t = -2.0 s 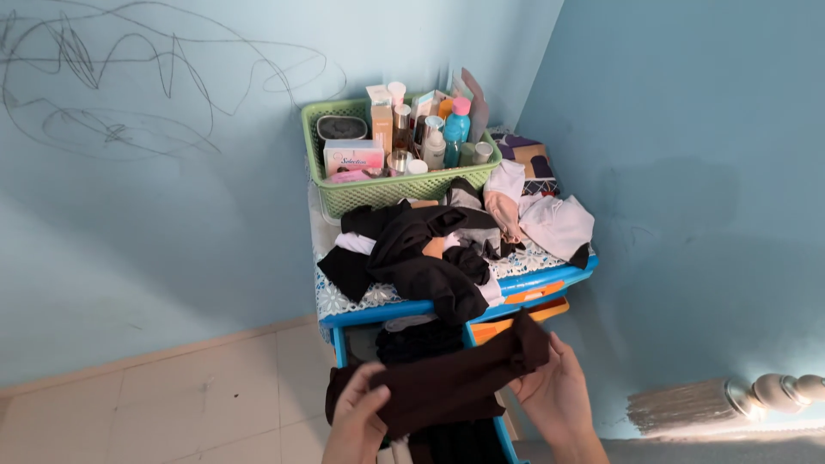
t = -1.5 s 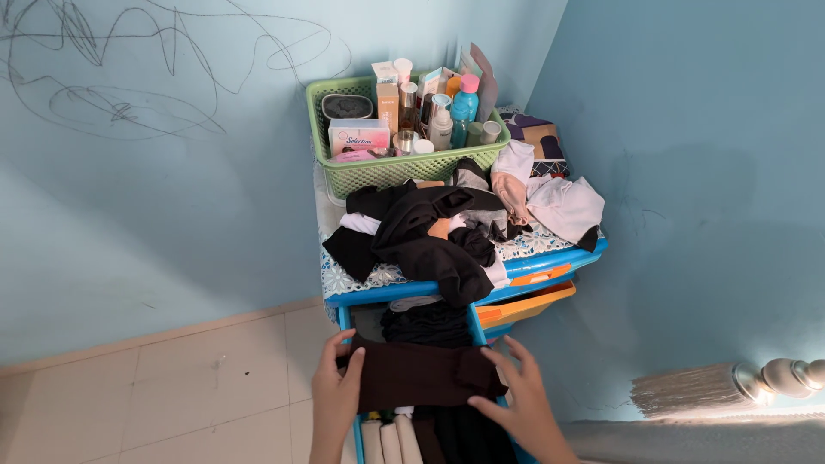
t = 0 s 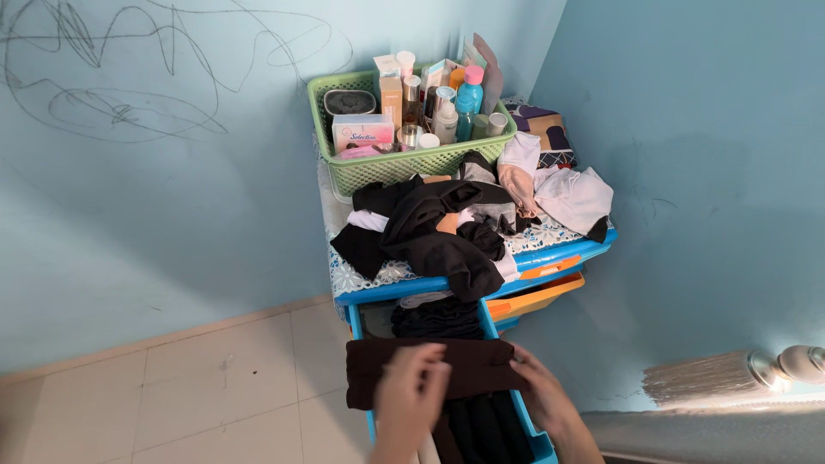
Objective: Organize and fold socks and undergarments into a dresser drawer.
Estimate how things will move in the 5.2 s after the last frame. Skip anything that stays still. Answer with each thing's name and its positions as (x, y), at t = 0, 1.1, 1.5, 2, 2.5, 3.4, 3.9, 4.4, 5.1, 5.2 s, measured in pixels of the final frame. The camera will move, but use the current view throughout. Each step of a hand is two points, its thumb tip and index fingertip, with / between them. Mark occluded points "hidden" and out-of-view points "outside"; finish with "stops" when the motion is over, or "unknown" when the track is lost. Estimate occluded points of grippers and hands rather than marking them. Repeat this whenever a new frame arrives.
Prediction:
dark brown socks: (438, 366) (422, 366) (398, 366) (367, 374) (368, 376) (506, 324) (497, 305) (413, 297) (417, 308) (419, 309)
left hand: (444, 366)/(438, 348) (406, 371)/(406, 349) (454, 407)/(413, 349) (344, 376)/(352, 365) (362, 372)/(367, 371) (435, 321)/(392, 296) (441, 317)/(432, 302) (436, 331)/(426, 318) (437, 338)/(435, 320) (438, 338)/(435, 322)
right hand: (514, 363)/(507, 352) (485, 370)/(470, 349) (459, 360)/(451, 353) (406, 365)/(401, 339) (369, 395)/(373, 332) (510, 337)/(504, 330) (512, 303)/(499, 299) (430, 315)/(412, 299) (445, 319)/(429, 304) (448, 317)/(430, 300)

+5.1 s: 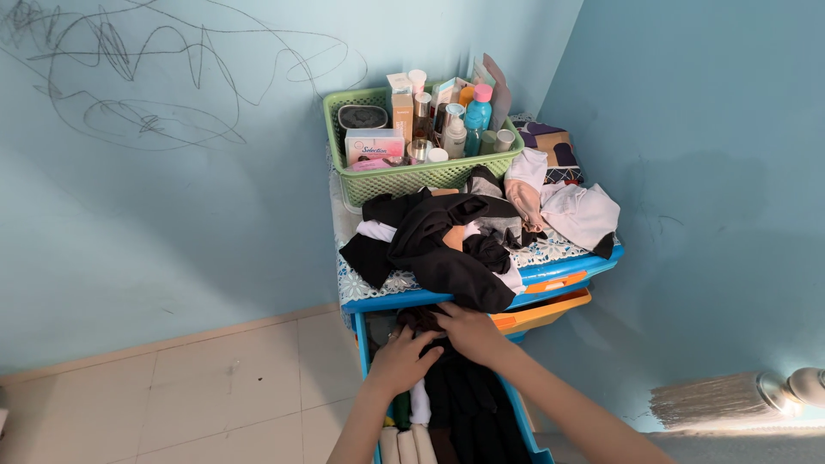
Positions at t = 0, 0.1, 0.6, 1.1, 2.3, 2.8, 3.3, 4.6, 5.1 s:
long black sock: (458, 275) (458, 275) (458, 275) (458, 275) (473, 193) (616, 131) (634, 216) (558, 230) (574, 261)
long black sock: (411, 219) (411, 219) (411, 219) (411, 219) (411, 219) (431, 233) (435, 218) (415, 217) (463, 252)
left hand: (439, 351)/(438, 333) (440, 351)/(437, 334) (440, 352)/(437, 334) (416, 319)/(394, 302) (424, 272)/(421, 260) (415, 222)/(413, 217) (445, 134)/(445, 124) (459, 35)/(450, 67) (535, 104)/(535, 91)
right hand: (447, 332)/(432, 316) (451, 330)/(434, 313) (444, 324)/(435, 300) (460, 328)/(460, 308) (529, 196)/(534, 182) (709, 93)/(739, 66) (701, 110)/(729, 97) (622, 132)/(646, 121) (610, 172)/(651, 62)

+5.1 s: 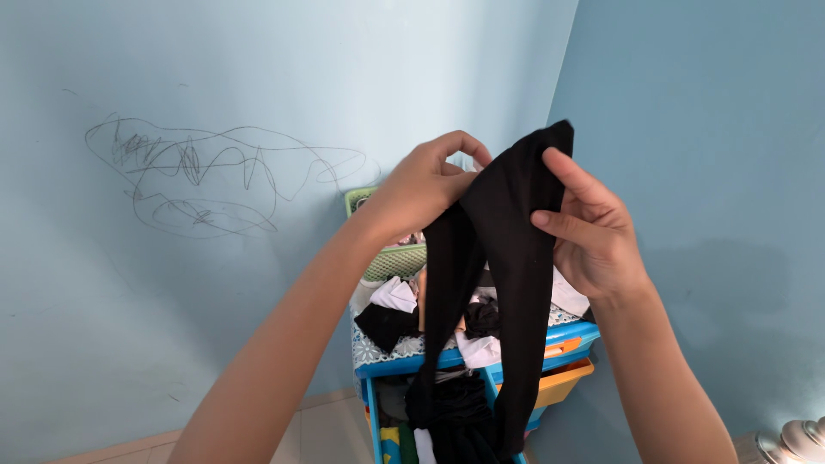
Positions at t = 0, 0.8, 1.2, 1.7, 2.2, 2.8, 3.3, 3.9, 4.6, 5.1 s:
long black sock: (522, 277) (479, 279) (447, 283) (420, 275) (471, 391) (464, 375) (459, 367) (454, 402) stops
long black sock: (449, 277) (435, 280) (412, 284) (388, 276) (445, 396) (446, 379) (445, 371) (444, 404) stops
left hand: (486, 179)/(488, 173) (492, 174)/(479, 194) (483, 179)/(466, 189) (419, 140)/(406, 155) (411, 332)/(442, 292) (425, 368)/(433, 335) (413, 364)/(398, 351) (415, 360)/(422, 372) (421, 366)/(423, 384) (424, 371)/(409, 353)
right hand: (540, 220)/(548, 156) (476, 256)/(487, 186) (441, 319)/(428, 301) (436, 370)/(417, 331) (475, 348)/(464, 360) (472, 341)/(448, 338) (466, 356)/(454, 346) (490, 356)/(464, 355) (489, 367)/(488, 346) (474, 368)/(475, 335)

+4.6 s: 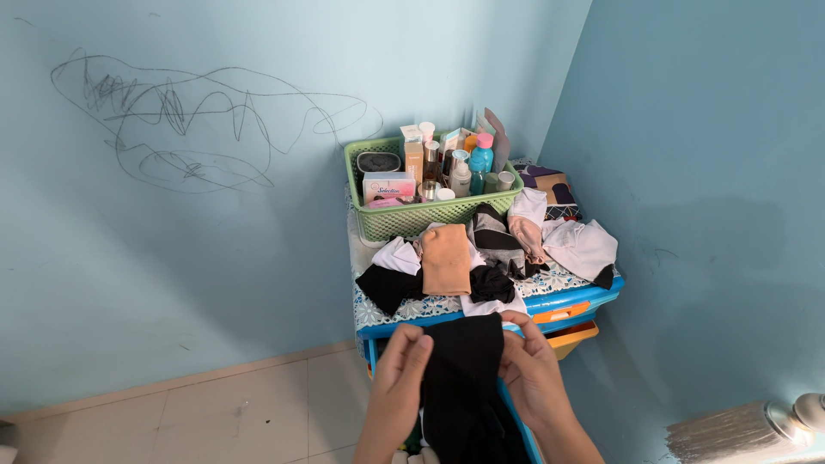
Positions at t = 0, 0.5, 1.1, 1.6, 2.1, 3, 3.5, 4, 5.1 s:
long black sock: (463, 374) (458, 374) (448, 385) (455, 350) (462, 342) (480, 392) (479, 386) (512, 353) (573, 397)
long black sock: (452, 378) (449, 378) (437, 388) (445, 354) (453, 346) (472, 394) (473, 387) (508, 354) (569, 399)
left hand: (428, 339)/(430, 357) (432, 346)/(416, 326) (382, 361)/(412, 295) (438, 366)/(448, 352) (446, 362)/(454, 356) (468, 407)/(471, 373) (480, 389)/(471, 369) (446, 365)/(460, 365) (504, 414)/(498, 408)
right hand: (500, 339)/(499, 317) (484, 340)/(485, 306) (471, 348)/(458, 320) (474, 312)/(462, 271) (474, 291)/(470, 241) (492, 381)/(466, 353) (516, 369)/(485, 376) (531, 374)/(530, 351) (583, 399)/(586, 386)

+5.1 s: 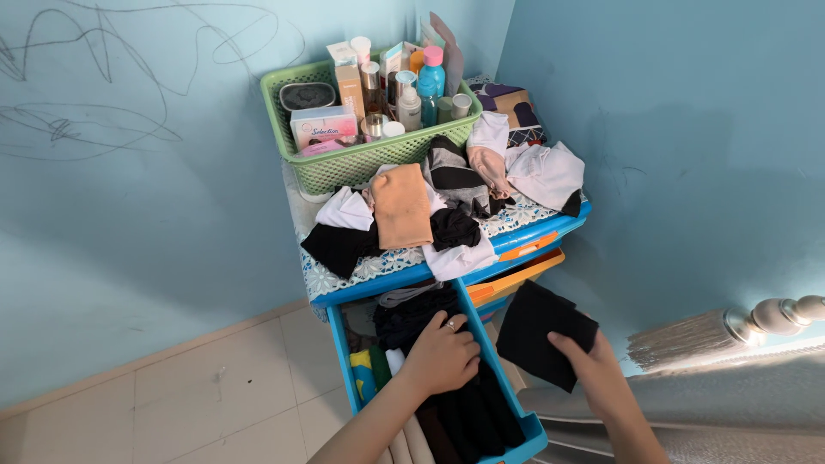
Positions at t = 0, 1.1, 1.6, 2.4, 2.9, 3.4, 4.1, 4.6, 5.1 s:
long black sock: (544, 333) hidden hidden hidden hidden hidden hidden hidden (561, 323)
long black sock: (540, 335) hidden hidden hidden hidden hidden hidden hidden (558, 327)
left hand: (477, 361)/(472, 355) (461, 388)/(452, 358) (455, 389)/(449, 371) (401, 361)/(382, 326) (461, 390)/(460, 367) (464, 397)/(459, 382) (445, 391)/(431, 348) (448, 390)/(455, 343) (459, 385)/(456, 343)
right hand: (553, 334)/(556, 319) (445, 357)/(451, 355) (450, 348)/(458, 319) (463, 379)/(471, 343) (471, 363)/(482, 312) (460, 349)/(457, 292) (469, 367)/(476, 351) (469, 354)/(473, 336) (596, 313)/(580, 306)

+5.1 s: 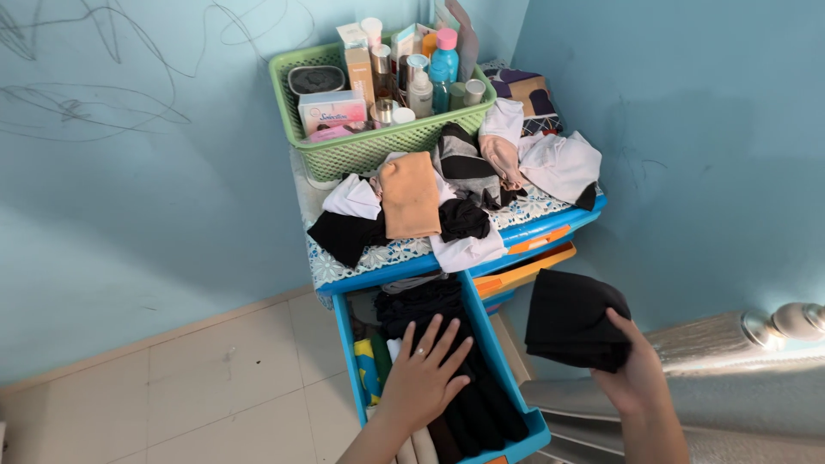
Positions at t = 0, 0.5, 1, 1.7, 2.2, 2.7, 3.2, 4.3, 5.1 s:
long black sock: (576, 320) (541, 330) (457, 358) (447, 340) (415, 360) (381, 366) (440, 364) (594, 363) (525, 375)
long black sock: (572, 324) (537, 332) (453, 362) (443, 344) (408, 365) (378, 371) (437, 369) (588, 364) (520, 374)
left hand: (468, 377)/(467, 336) (453, 332)/(442, 296) (431, 352)/(435, 342) (401, 361)/(411, 351) (362, 309)/(405, 300) (376, 357)/(375, 333) (414, 354)/(430, 350) (509, 402)/(511, 387) (474, 421)/(477, 406)
right hand: (614, 312)/(597, 304) (567, 333)/(557, 319) (496, 325)/(481, 325) (451, 310)/(450, 297) (460, 452)/(461, 446) (425, 405)/(419, 396) (416, 337)/(423, 306) (621, 365)/(597, 362) (500, 411)/(527, 363)

